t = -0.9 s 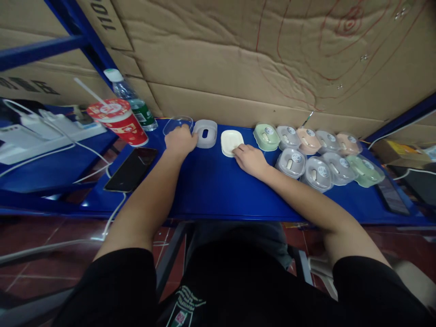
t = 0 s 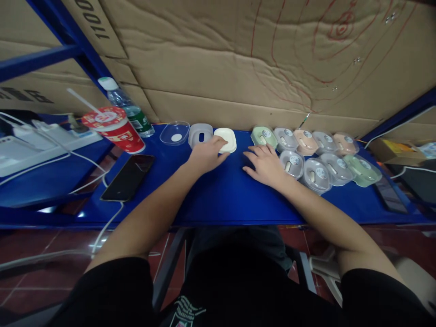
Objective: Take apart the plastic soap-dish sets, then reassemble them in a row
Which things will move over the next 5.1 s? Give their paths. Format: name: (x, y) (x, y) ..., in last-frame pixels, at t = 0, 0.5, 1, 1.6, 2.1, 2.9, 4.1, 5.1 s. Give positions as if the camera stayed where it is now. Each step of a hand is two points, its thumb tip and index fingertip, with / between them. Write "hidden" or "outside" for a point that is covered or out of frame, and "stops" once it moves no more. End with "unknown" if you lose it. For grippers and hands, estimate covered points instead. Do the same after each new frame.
clear soap-dish lid: (292, 163) (295, 157) (249, 167) (248, 163) (188, 105) (175, 130) stops
gray slotted soap tray: (290, 166) (271, 168) (249, 171) (250, 169) (248, 169) (247, 169) (247, 167) (248, 166)
left hand: (227, 153)/(226, 142) (232, 164)/(231, 149) (230, 161)/(232, 145) (238, 168)/(241, 151) (179, 117)/(172, 109) (167, 129)/(162, 128) (185, 141)/(178, 138) (186, 132)/(182, 130)
right hand: (244, 166)/(243, 153) (261, 170)/(267, 152) (246, 191)/(241, 162) (247, 177)/(245, 157) (253, 166)/(256, 141) (248, 177)/(244, 160) (246, 187)/(241, 164) (249, 180)/(242, 160)

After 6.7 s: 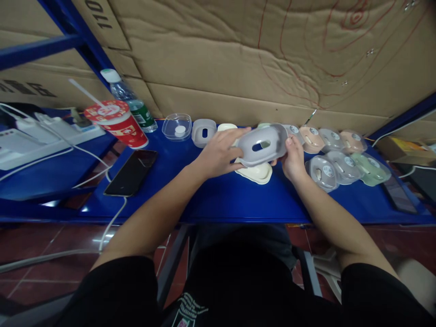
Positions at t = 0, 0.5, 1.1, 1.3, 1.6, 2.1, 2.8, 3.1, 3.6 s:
gray slotted soap tray: (261, 145) (205, 124) stops
cream soap-dish base: (255, 172) (252, 169) (245, 171) (243, 170) (242, 168) (245, 151) (231, 131) stops
left hand: (246, 163)/(245, 152) (213, 138)/(204, 133) (212, 142)/(208, 140) (211, 139)/(207, 140) (211, 139)/(206, 141) (214, 141)/(210, 138) (213, 141)/(196, 122) stops
right hand: (283, 138)/(276, 134) (259, 168)/(255, 164) (257, 187)/(253, 176) (256, 183)/(256, 180) (255, 182)/(256, 179) (253, 169)/(254, 164) (237, 143)/(236, 138) (237, 147)/(234, 137) (239, 147)/(237, 129)

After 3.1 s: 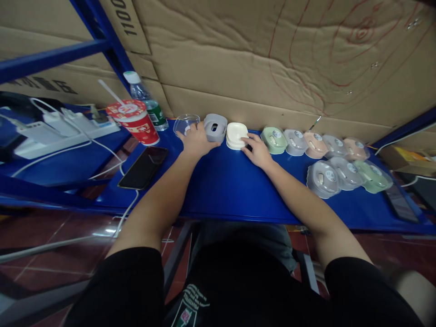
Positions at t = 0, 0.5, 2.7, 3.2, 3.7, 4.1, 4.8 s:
cream soap-dish base: (237, 134) (237, 134) (248, 133) stops
clear soap-dish lid: (275, 137) (275, 137) (189, 114) (192, 118) (198, 125) stops
green slotted soap tray: (274, 141) (274, 141) (266, 152) (266, 152) (261, 152) (252, 157) (255, 152)
left hand: (220, 144)/(205, 123) (221, 144)/(207, 124) (181, 104)/(182, 122) unknown
right hand: (243, 149)/(240, 139) (245, 148)/(244, 132) (265, 147)/(264, 138) (264, 148)/(263, 140) (259, 167)/(259, 144) (251, 172)/(247, 147) (259, 159)/(257, 141)

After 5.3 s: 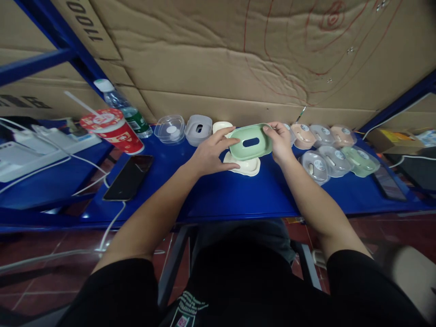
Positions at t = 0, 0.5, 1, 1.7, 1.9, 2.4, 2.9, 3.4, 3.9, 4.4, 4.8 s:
green slotted soap tray: (249, 143) (198, 112) (200, 122) stops
cream soap-dish base: (243, 164) (242, 163) (242, 164) (242, 139) (241, 134) (236, 139) (229, 133) (225, 131) stops
clear soap-dish lid: (287, 130) (287, 130) (287, 130) (287, 130) (287, 130) (287, 130) (287, 130) (287, 130) (279, 132) (265, 135) (266, 120)
gray slotted soap tray: (282, 137) (282, 137) (282, 137) (282, 137) (282, 137) (282, 137) (282, 137) (282, 137) (279, 136) (263, 139) (258, 142)
left hand: (240, 167)/(237, 142) (205, 133)/(194, 127) (206, 135)/(196, 132) (228, 145)/(226, 136) (238, 157)/(237, 138) (240, 156)/(234, 146) (225, 144)/(224, 140) (221, 144)/(218, 137) (219, 143)/(213, 133) (219, 142)/(215, 133) (225, 145)/(223, 130)
right hand: (261, 125)/(263, 128) (246, 158)/(243, 150) (251, 160)/(247, 158) (252, 141)/(253, 140) (248, 139)/(251, 138) (245, 137)/(247, 136) (234, 145)/(234, 132) (232, 148)/(232, 133) (264, 139)/(274, 126) (258, 142)/(265, 129) (269, 124)/(265, 119)

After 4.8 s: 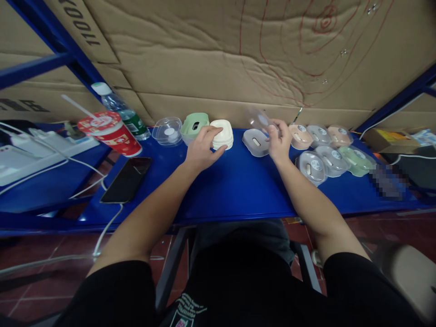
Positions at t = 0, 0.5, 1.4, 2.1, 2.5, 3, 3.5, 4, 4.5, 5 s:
clear soap-dish lid: (262, 121) (236, 144) (167, 129) (176, 124) (165, 129) stops
gray slotted soap tray: (256, 143) (256, 143) (255, 141) (254, 142) (244, 138) (240, 144) (240, 147) (245, 147) (221, 114) (193, 121)
cream soap-dish base: hidden hidden hidden hidden hidden hidden (244, 163) (238, 166) (238, 166) (231, 169)
left hand: (223, 146)/(220, 131) (216, 138)/(217, 132) (150, 128)/(148, 121) (167, 118)/(167, 116) (239, 164)/(243, 153) (240, 167)/(240, 162) (242, 172)/(239, 168) (232, 155)/(232, 143) (221, 141)/(207, 128) (200, 131)/(187, 128)
right hand: (265, 124)/(262, 120) (252, 133)/(243, 133) (247, 139)/(247, 135) (249, 149)/(255, 135) (244, 145)/(248, 129) (242, 154)/(243, 135) (246, 155)/(243, 137) (262, 131)/(241, 141) (255, 135)/(245, 142) (242, 168)/(234, 162)

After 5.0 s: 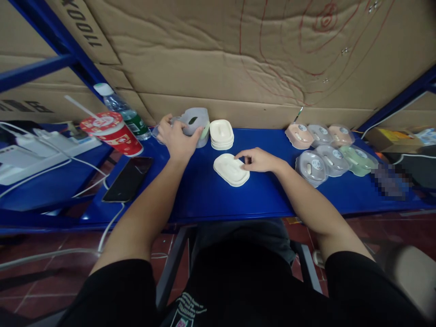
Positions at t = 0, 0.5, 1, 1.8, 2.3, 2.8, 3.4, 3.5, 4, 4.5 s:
cream soap-dish base: (232, 169) (223, 171) (231, 134) (221, 130) stops
clear soap-dish lid: (312, 165) (312, 165) (312, 165) (312, 165) (312, 165) (312, 165) (299, 166) (293, 166) (264, 152) (241, 145)
gray slotted soap tray: (311, 169) (311, 169) (311, 169) (311, 169) (311, 169) (311, 169) (299, 170) (294, 170) (264, 158) (244, 160)
left hand: (200, 130)/(188, 128) (200, 133)/(196, 125) (202, 134)/(199, 123) (220, 142)/(210, 125) (221, 141)/(215, 129) (220, 143)/(215, 130) (219, 142)/(214, 130) (219, 143)/(215, 131) (222, 143)/(217, 131) (240, 164)/(239, 146)
right hand: (243, 168)/(235, 161) (237, 186)/(236, 179) (235, 153)/(239, 148) (232, 150)/(229, 133) (239, 151)/(241, 126) (269, 149)/(280, 132) (277, 152)/(285, 137) (270, 155)/(274, 135) (262, 166)/(259, 142) (239, 163)/(239, 136)

